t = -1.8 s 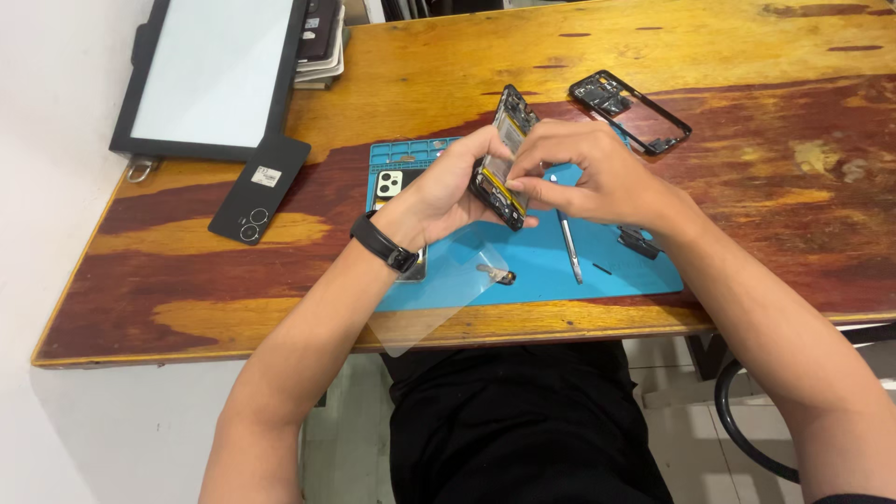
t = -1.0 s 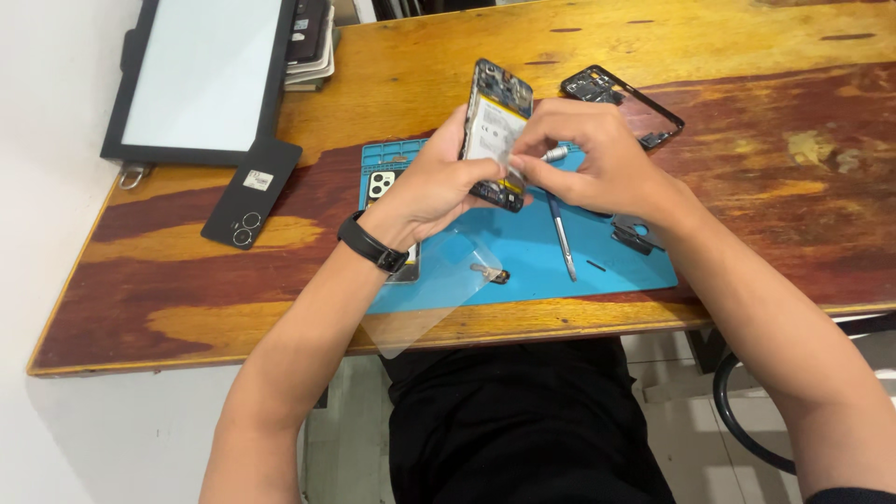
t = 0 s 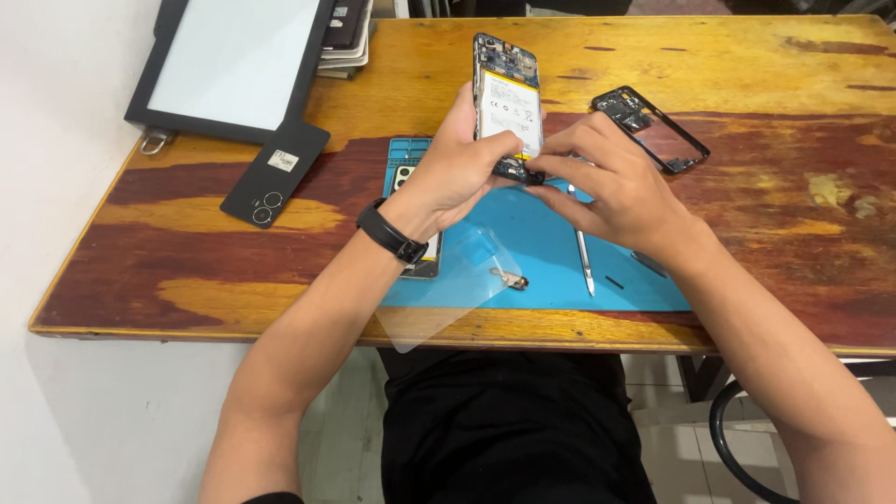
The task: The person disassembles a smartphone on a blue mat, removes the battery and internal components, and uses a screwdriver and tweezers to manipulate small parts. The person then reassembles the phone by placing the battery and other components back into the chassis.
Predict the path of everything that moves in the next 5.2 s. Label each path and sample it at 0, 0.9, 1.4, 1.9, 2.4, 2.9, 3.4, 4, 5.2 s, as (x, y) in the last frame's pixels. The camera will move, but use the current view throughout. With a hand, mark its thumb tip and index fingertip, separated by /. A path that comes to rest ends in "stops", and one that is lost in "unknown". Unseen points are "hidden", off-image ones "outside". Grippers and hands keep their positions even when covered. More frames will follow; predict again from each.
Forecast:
opened phone with yellow-edged battery: (508, 109) (502, 92) (501, 94) (503, 91) (502, 95) (505, 92) (504, 90) (512, 98) (428, 91)
small flex cable component: (511, 279) (511, 279) (511, 279) (511, 279) (511, 279) (511, 279) (511, 279) (511, 279) (518, 253)
left hand: (518, 141)/(513, 84) (517, 132)/(503, 67) (527, 145)/(508, 77) (520, 142)/(503, 65) (518, 139)/(502, 65) (522, 139)/(508, 69) (530, 138)/(509, 68) (496, 77)/(519, 64) (385, 62)/(445, 63)
right hand: (535, 195)/(533, 162) (538, 177)/(545, 147) (542, 175)/(542, 147) (535, 183)/(540, 150) (529, 185)/(530, 158) (535, 177)/(541, 153) (554, 166)/(550, 143) (544, 166)/(544, 143) (537, 251)/(530, 234)

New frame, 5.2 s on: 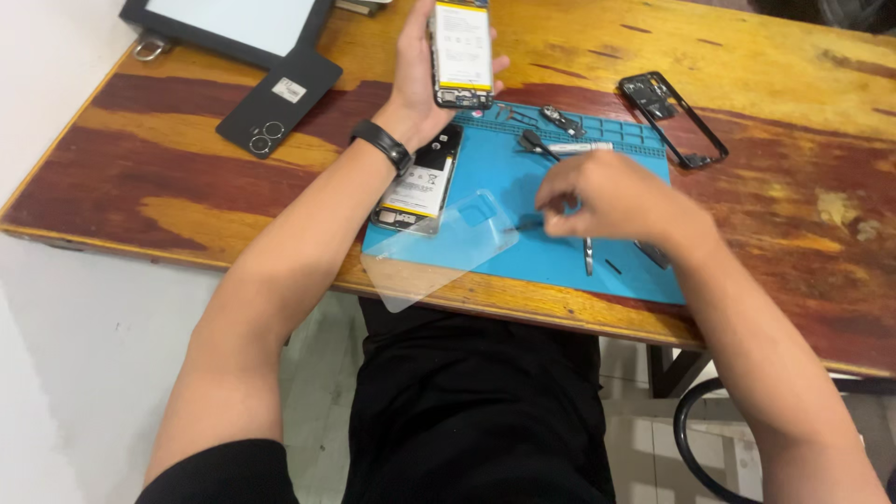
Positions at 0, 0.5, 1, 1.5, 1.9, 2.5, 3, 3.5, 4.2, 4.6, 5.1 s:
opened phone with yellow-edged battery: (462, 39) (455, 63) (496, 91) (500, 95) (502, 97) (520, 107) (518, 106) (520, 107) (517, 108) (521, 108) (531, 110)
small flex cable component: (529, 224) (517, 234) (541, 166) (533, 173) (508, 187) (497, 179) stops
left hand: outside/(484, 12) (426, 2)/(484, 28) (473, 16)/(539, 65) (480, 20)/(539, 74) (483, 23)/(540, 76) (487, 31)/(559, 64) (487, 27)/(562, 75) (494, 30)/(559, 77) (507, 40)/(557, 83) (530, 54)/(560, 86) (525, 54)/(571, 90)
right hand: (550, 224)/(544, 206) (533, 246)/(520, 232) (548, 183)/(564, 173) (539, 178)/(534, 161) (523, 195)/(514, 179) (514, 186)/(508, 169) (508, 191)/(504, 169) (508, 192)/(499, 173) (514, 191)/(506, 176) (512, 188)/(511, 157) (507, 184)/(568, 112)

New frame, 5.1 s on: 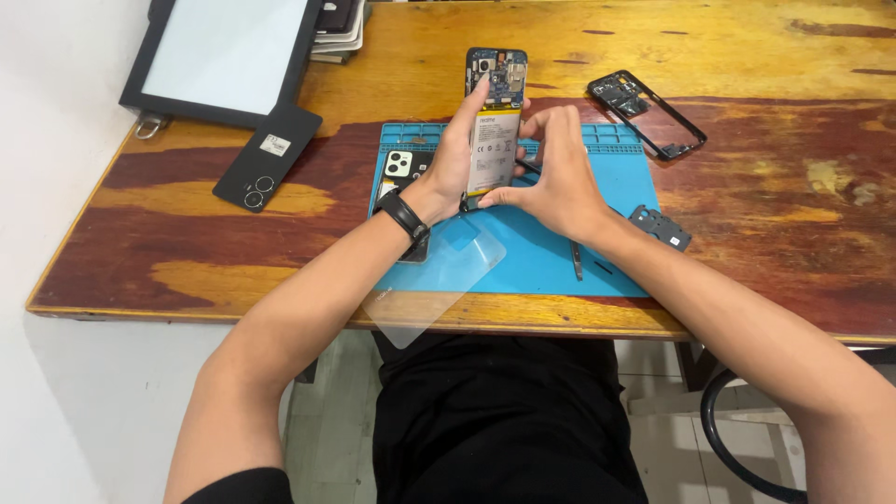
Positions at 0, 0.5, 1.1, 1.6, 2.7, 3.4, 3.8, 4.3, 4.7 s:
opened phone with yellow-edged battery: (494, 130) (481, 114) (485, 121) (497, 112) (536, 96) (514, 188) (518, 208) (529, 212) (515, 222)
clear plastic back sheet: (434, 281) (434, 281) (434, 281) (434, 281) (390, 205) (334, 168) stops
small flex cable component: (472, 203) (481, 198) (479, 203) (488, 195) hidden hidden hidden hidden hidden
metal tweezers: (577, 259) (577, 259) (577, 259) (577, 259) (577, 259) (577, 259) (600, 263) (629, 247) (629, 235)
left hand: (477, 81)/(530, 105) (436, 67)/(517, 72) (443, 69)/(522, 81) (457, 61)/(527, 72) (442, 141)/(425, 137) (416, 113)/(394, 84) (479, 205)/(482, 143) (491, 256)/(517, 172) (488, 265)/(495, 190)
right hand: (483, 202)/(527, 127) (488, 191)/(487, 163) (486, 195)/(487, 173) (496, 187)/(493, 167) (530, 156)/(527, 140) (565, 228)/(547, 214) (566, 242)/(555, 232) (577, 251)/(566, 231) (572, 253)/(564, 201)

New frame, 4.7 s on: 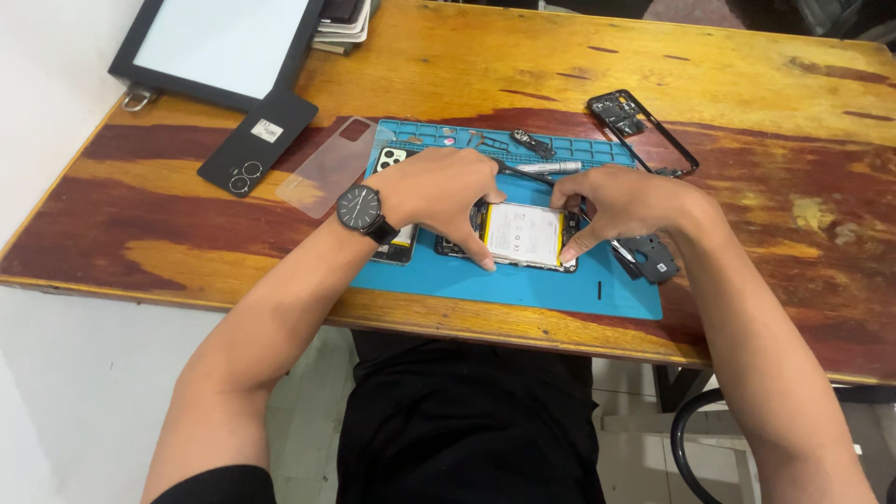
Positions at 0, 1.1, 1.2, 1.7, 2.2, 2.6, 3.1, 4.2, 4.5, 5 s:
opened phone with yellow-edged battery: (511, 232) (542, 250) stops
metal tweezers: (622, 253) (655, 226) stops
left hand: (481, 273)/(494, 199) (550, 302)/(576, 254) (555, 307)/(578, 266) (562, 304)/(573, 264) (559, 317)/(569, 270) (563, 306)/(568, 270) (562, 306)/(573, 264) (561, 300)/(571, 270) (558, 298)/(569, 274) (558, 292)/(556, 263)
right hand: (565, 267)/(560, 215) (589, 188)/(599, 170) (602, 177)/(620, 157) (601, 182)/(611, 161) (600, 178)/(612, 156) (603, 178)/(617, 157) (602, 178)/(618, 157) (600, 179)/(614, 157) (600, 247)/(621, 229) (578, 273)/(617, 238)

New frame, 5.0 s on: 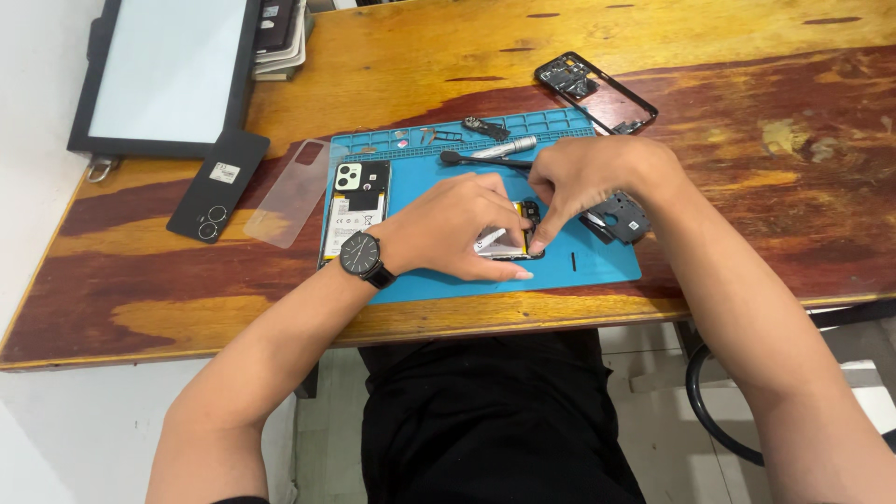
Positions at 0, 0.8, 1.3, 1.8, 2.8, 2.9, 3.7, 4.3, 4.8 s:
black phone midframe: (596, 94) (596, 94) (596, 94) (596, 94) (595, 99) (593, 100) (547, 91) (464, 186) (458, 195)
left hand: (519, 279)/(514, 251) (520, 282)/(526, 245) (516, 281)/(524, 242) (527, 282)/(527, 254) (537, 289)/(538, 259) (539, 287)/(540, 261) (530, 273)/(528, 256) (438, 106)/(428, 96) (461, 133)/(451, 137)
right hand: (543, 255)/(577, 212) (542, 255)/(569, 217) (537, 259)/(562, 221) (557, 225)/(579, 198) (599, 122)/(632, 90) (603, 137)/(637, 90) (591, 111)/(611, 66) (537, 114)/(529, 133) (539, 172)/(530, 160)

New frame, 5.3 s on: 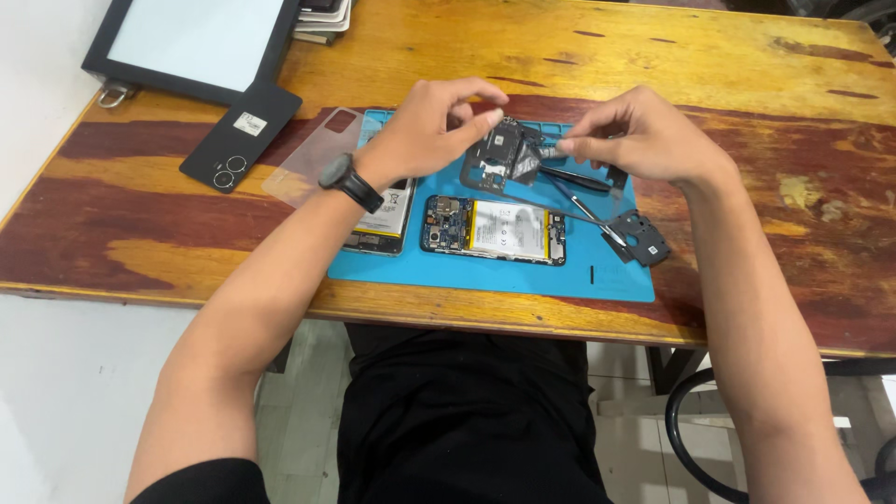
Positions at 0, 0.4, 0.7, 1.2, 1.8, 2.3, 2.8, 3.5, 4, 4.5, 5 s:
black phone midframe: (543, 168) (535, 183) (524, 209) (520, 223) (514, 225) (501, 224) (495, 226) (498, 227) (498, 225) stops
left hand: (493, 116)/(495, 115) (487, 144)/(480, 154) (499, 147)/(472, 141) (496, 266)/(496, 181) (487, 263)/(495, 187) (471, 262)/(474, 194) (490, 227)/(474, 194) (474, 269)/(479, 197) (469, 270)/(483, 194) (461, 264)/(484, 188) (465, 263)/(473, 179)
right hand: (566, 151)/(565, 152) (545, 179)/(553, 186) (534, 186)/(531, 185) (528, 198)/(522, 193) (524, 202)/(520, 197) (528, 201)/(528, 197) (537, 205)/(534, 203) (560, 277)/(541, 201) (556, 274)/(543, 199) (560, 272)/(547, 195) (561, 271)/(553, 192)

